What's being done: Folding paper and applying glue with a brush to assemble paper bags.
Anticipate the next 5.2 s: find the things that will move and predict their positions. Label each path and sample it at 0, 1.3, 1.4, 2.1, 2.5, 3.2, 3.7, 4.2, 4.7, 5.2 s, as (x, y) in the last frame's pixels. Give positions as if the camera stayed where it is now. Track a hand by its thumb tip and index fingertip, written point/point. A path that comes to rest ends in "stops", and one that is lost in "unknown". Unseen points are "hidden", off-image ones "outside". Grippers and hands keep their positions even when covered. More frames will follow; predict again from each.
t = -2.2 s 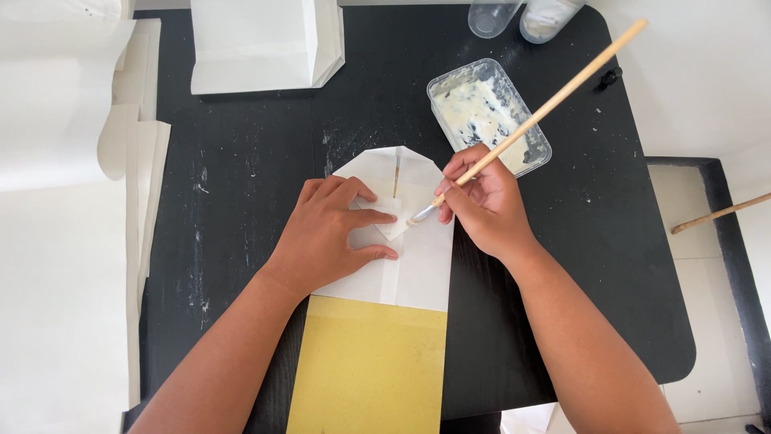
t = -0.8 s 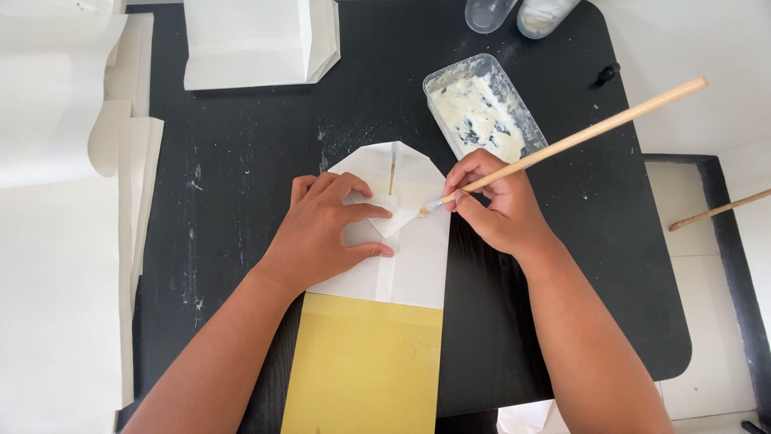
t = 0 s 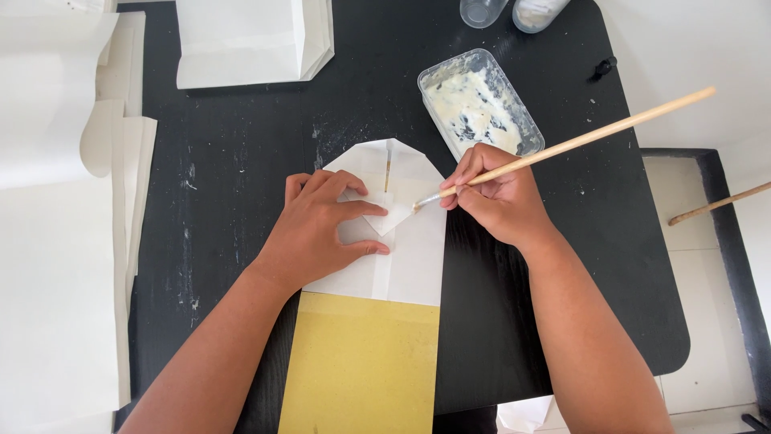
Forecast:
long wooden glue brush: (563, 147) (548, 140) (525, 146) (606, 150) (545, 146) (493, 140) (495, 128) stops
left hand: (383, 251)/(383, 214) (386, 255)/(381, 214) (386, 256)/(381, 215) (388, 262)/(382, 215) (387, 262)/(382, 208) (368, 233)/(379, 196) (377, 200)/(380, 173) (378, 196)/(384, 186) (380, 213)/(377, 191) (395, 233)/(391, 193)
right hand: (457, 189)/(465, 190) (437, 196)/(444, 192) (425, 204)/(429, 200) (487, 141)/(489, 138) (521, 113)/(517, 87) (464, 162)/(453, 147) (417, 213)/(404, 186) (417, 208)/(408, 201) (422, 214)/(410, 205) (422, 215)/(410, 206)

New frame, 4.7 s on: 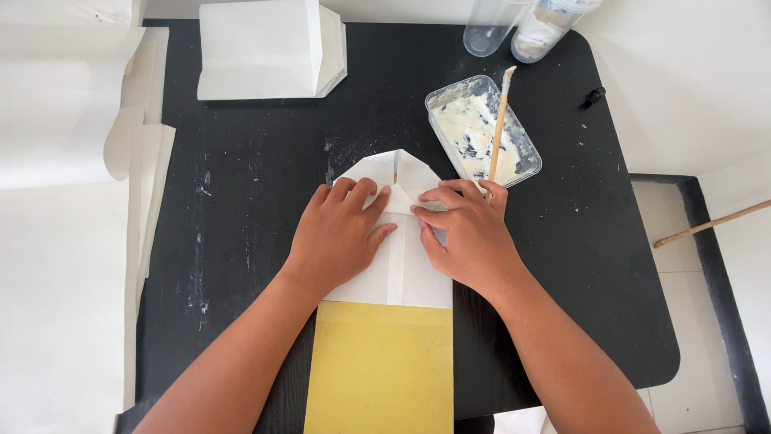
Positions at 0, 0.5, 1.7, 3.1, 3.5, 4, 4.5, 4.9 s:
left hand: (388, 223)/(384, 202) (403, 243)/(399, 205) (432, 264)/(413, 202) (430, 266)/(403, 196) (432, 278)/(409, 211) (424, 263)/(382, 211) (431, 256)/(407, 195) (434, 264)/(411, 202)

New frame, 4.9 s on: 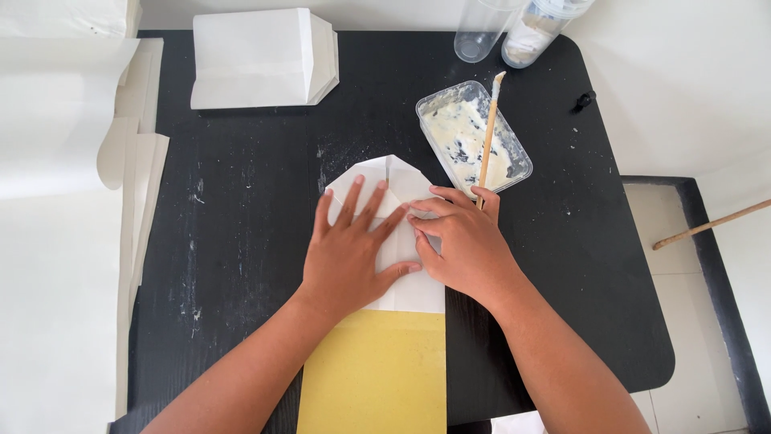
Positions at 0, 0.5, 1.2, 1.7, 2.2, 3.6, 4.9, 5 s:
long wooden glue brush: (487, 152) (487, 152) (487, 152) (487, 174) (578, 148) (584, 158) (583, 150) (572, 160)
left hand: (425, 267)/(402, 206) (406, 245)/(378, 190) (426, 278)/(411, 216) (416, 262)/(395, 205) stops
right hand: (419, 237)/(411, 229) (420, 236)/(410, 228) (488, 173)/(468, 158) (490, 177)/(478, 167) (545, 139)/(527, 128) (513, 153)/(527, 145) (509, 151)/(510, 151) (497, 154)/(497, 155)

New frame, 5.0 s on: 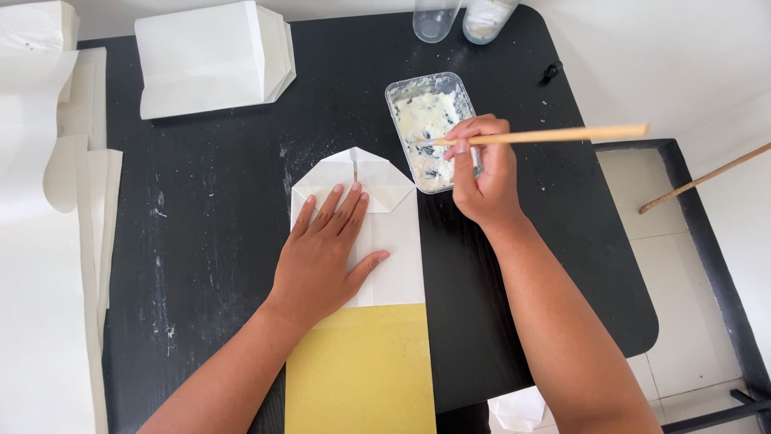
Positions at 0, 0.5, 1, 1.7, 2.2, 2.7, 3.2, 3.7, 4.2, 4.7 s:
long wooden glue brush: (532, 136) (565, 121) (572, 82) (537, 91) (532, 92) (551, 83) (577, 91) (569, 87) (581, 90) (563, 85)
right hand: (461, 136)/(462, 136) (490, 129)/(488, 129) (502, 121)/(480, 112) (472, 133)/(468, 128) (479, 129)/(474, 129) (486, 117)/(486, 112) (482, 119)/(486, 122) (481, 123)/(480, 130) (488, 120)/(483, 131) (475, 126)/(471, 137)

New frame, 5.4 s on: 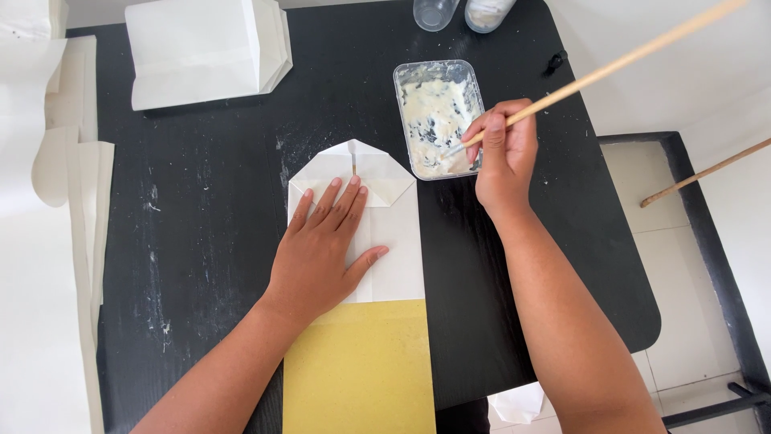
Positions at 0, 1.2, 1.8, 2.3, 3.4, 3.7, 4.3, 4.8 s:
long wooden glue brush: (590, 78) (558, 80) (588, 87) (536, 112) (484, 153) (469, 159) (468, 163) (483, 160)
white and yellow paper bag: (355, 291) (355, 289) (356, 291) (372, 321) (384, 313) stops
left hand: (390, 248)/(367, 193) (391, 248)/(367, 192) (351, 208)/(343, 180) (361, 231)/(336, 204) (403, 260)/(390, 212) stops
right hand: (499, 114)/(488, 124) (497, 108)/(491, 119) (512, 105)/(502, 112) (496, 112)/(481, 117) (381, 181)/(387, 175) (369, 191)/(374, 186) (372, 187)/(376, 185) (383, 178)/(386, 177)

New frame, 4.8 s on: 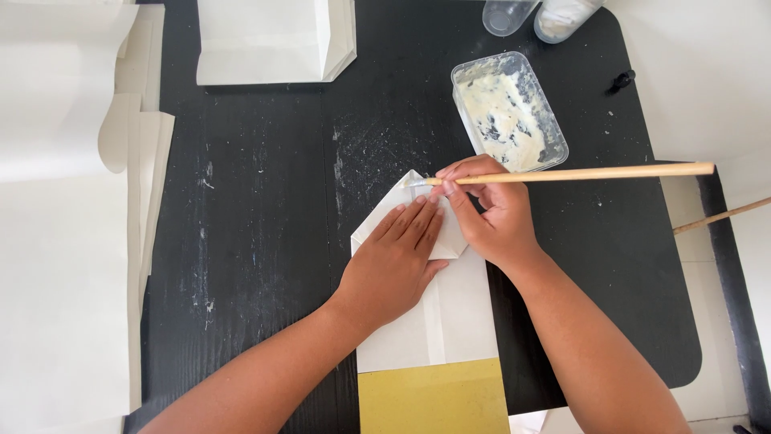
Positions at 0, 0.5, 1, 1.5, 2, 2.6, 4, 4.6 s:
long wooden glue brush: (557, 176) (556, 161) (561, 161) (560, 178) (553, 190) (553, 184) (569, 163) (594, 154)
right hand: (445, 182)/(449, 182) (450, 173)/(457, 173) (450, 171)/(461, 173) (446, 176)/(456, 174) (439, 190)/(448, 184) (446, 179)/(457, 175) (470, 169)/(485, 169) (485, 175)/(501, 175)

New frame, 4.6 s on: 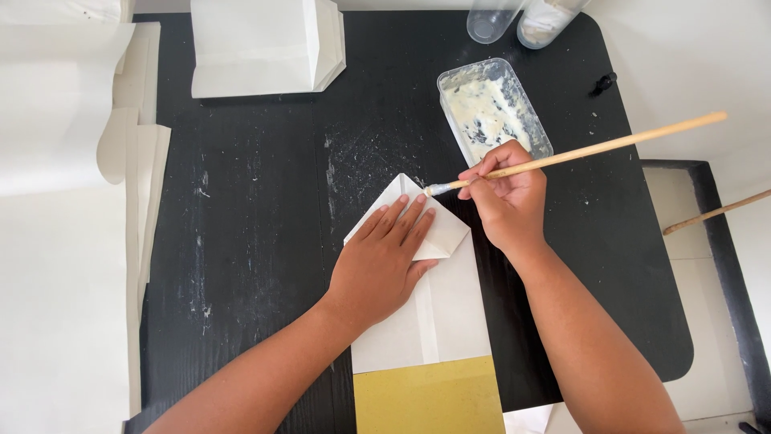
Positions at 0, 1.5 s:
long wooden glue brush: (575, 154) (524, 188)
right hand: (472, 177)/(487, 177) (424, 201)/(436, 192)

